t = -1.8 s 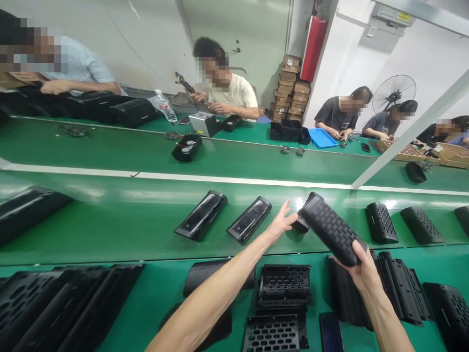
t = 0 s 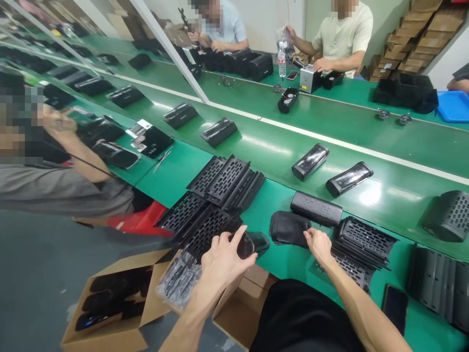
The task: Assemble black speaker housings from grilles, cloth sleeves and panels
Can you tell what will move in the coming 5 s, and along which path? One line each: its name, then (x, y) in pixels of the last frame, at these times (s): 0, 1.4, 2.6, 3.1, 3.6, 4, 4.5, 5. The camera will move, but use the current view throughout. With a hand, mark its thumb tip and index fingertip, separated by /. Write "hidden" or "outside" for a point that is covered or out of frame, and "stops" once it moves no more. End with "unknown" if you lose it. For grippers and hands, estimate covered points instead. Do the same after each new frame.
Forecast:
black cloth sleeve: (290, 228) (341, 270) (351, 271) (353, 274) (344, 263) (342, 260) (349, 265) (351, 266)
curved black perforated grille: (349, 270) (341, 266) (351, 268) (352, 271) (346, 262) (346, 258) (349, 262) (351, 265)
left hand: (250, 253)/(243, 227) (318, 259)/(312, 256) (324, 258)/(317, 254) (331, 262)/(322, 252) (333, 260)/(321, 263) (330, 256)/(319, 265) (330, 243)/(326, 242) (329, 246)/(327, 244)
right hand: (306, 233)/(306, 238) (363, 274)/(363, 276) (382, 275)/(380, 277) (384, 279)/(380, 276) (374, 280)/(373, 274) (371, 274)/(370, 273) (377, 272)/(375, 271) (379, 271)/(377, 273)

